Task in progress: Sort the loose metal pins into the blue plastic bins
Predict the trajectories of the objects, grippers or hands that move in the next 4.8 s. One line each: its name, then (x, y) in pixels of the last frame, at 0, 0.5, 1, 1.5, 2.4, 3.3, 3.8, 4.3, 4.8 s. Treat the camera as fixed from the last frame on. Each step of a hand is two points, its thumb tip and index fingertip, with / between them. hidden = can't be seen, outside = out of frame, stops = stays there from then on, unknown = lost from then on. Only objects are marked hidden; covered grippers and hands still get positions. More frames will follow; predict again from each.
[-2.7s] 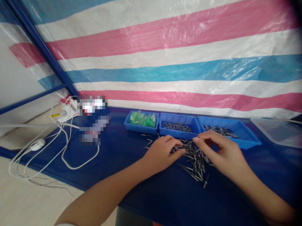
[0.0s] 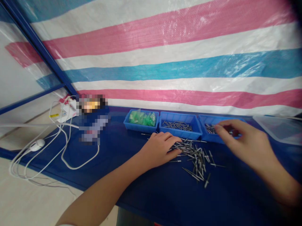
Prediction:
left hand: (182, 153)/(180, 144) (174, 154)/(174, 151) (178, 152)/(177, 140) (167, 159)/(155, 135) (160, 141)/(162, 140) (169, 147)/(170, 144) (167, 146)/(172, 141) (181, 141)/(180, 140) (187, 143)/(186, 143)
right hand: (217, 129)/(217, 129) (219, 129)/(218, 127) (184, 157)/(180, 145) (193, 183)/(192, 148) (171, 150)/(170, 150) (173, 158)/(170, 157) (176, 151)/(173, 147) (184, 137)/(182, 137) (186, 139)/(184, 139)

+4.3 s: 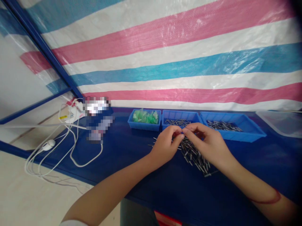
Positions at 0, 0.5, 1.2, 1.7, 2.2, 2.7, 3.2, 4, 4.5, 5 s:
metal pin: hidden hidden hidden hidden hidden hidden (183, 135) (188, 135) (190, 135) (197, 120)
left hand: (183, 136)/(182, 135) (189, 138)/(188, 138) (186, 135)/(183, 133) (185, 145)/(185, 145) (179, 145)/(180, 144) (181, 147)/(178, 144) (182, 138)/(182, 139) (187, 139)/(188, 142) (189, 139)/(185, 139) (177, 132)/(175, 130)
right hand: (185, 132)/(184, 133) (187, 134)/(186, 134) (189, 135)/(187, 138) (218, 119)/(219, 122) (199, 129)/(201, 133) (187, 142)/(190, 147) (184, 144)/(183, 143) (189, 134)/(190, 138) (191, 138)/(190, 138) (205, 125)/(203, 127)

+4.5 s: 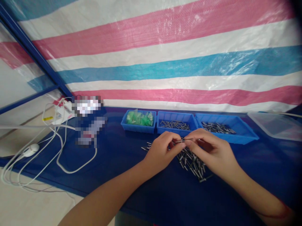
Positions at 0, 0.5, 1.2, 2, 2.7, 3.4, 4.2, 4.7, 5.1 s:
metal pin: (186, 140) (193, 124) hidden hidden hidden hidden hidden hidden hidden
metal pin: hidden hidden (155, 147) (180, 138) (180, 138) (186, 137) hidden hidden hidden
left hand: (184, 145)/(180, 144) (172, 138)/(170, 134) (153, 151)/(155, 143) (182, 144)/(179, 145) (180, 137)/(176, 134) (181, 137)/(179, 137) (202, 177)/(205, 167) (194, 163)/(191, 162) (183, 145)/(183, 145)
right hand: (187, 143)/(186, 144) (202, 130)/(199, 131) (205, 123)/(207, 119) (188, 139)/(185, 136) (181, 143)/(177, 143) (187, 140)/(185, 138) (214, 123)/(211, 118) (195, 133)/(193, 128) (183, 143)/(180, 142)

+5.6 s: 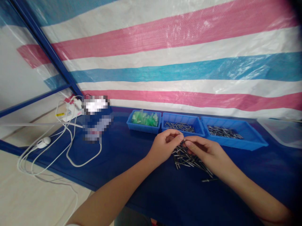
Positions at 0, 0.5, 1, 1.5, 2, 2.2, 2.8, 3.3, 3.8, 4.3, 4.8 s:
metal pin: (184, 140) (186, 139) (191, 139) hidden hidden hidden hidden hidden hidden hidden hidden
metal pin: hidden hidden hidden hidden hidden hidden hidden (187, 139) (190, 139) (214, 118) hidden
left hand: (183, 137)/(183, 138) (183, 138)/(183, 138) (186, 142)/(187, 145) (188, 149)/(191, 147) (202, 172)/(202, 159) (204, 174)/(200, 169) (202, 166)/(197, 163) (185, 140)/(185, 140) (191, 145)/(192, 143) (197, 150)/(197, 141) (212, 178)/(206, 174)
right hand: (186, 144)/(182, 143) (188, 142)/(187, 143) (194, 142)/(194, 144) (230, 121)/(227, 123) (216, 127)/(215, 127) (207, 132)/(204, 132) (201, 136)/(198, 138) (191, 140)/(189, 141) (193, 140)/(191, 139) (221, 122)/(219, 126) (214, 126)/(211, 126)

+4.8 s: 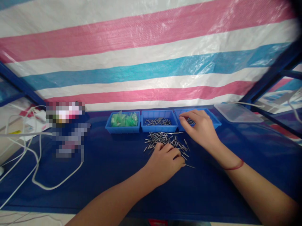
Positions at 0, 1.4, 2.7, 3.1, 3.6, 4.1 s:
metal pin: (187, 166) (165, 134) hidden hidden hidden hidden
metal pin: hidden hidden hidden hidden (174, 145) (174, 139)
left hand: (185, 164)/(181, 162) (164, 138)/(162, 139) (173, 151)/(170, 141) (172, 152)/(170, 147) (172, 151)/(171, 148) (172, 144)/(168, 138)
right hand: (181, 119)/(180, 119) (168, 135)/(166, 136) (187, 119)/(189, 124) (179, 146)/(175, 143) (178, 145)/(175, 146) (180, 138)/(178, 142)

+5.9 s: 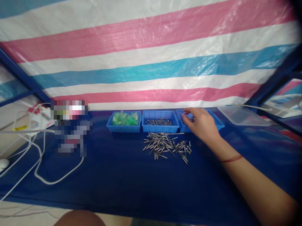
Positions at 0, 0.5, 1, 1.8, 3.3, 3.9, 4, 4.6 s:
right hand: (186, 116)/(184, 113) (182, 133)/(178, 134) (173, 149)/(170, 150) (164, 138)/(163, 138) (196, 117)/(200, 119) (178, 126)/(177, 129) (176, 128)/(175, 131) (167, 138)/(166, 139)

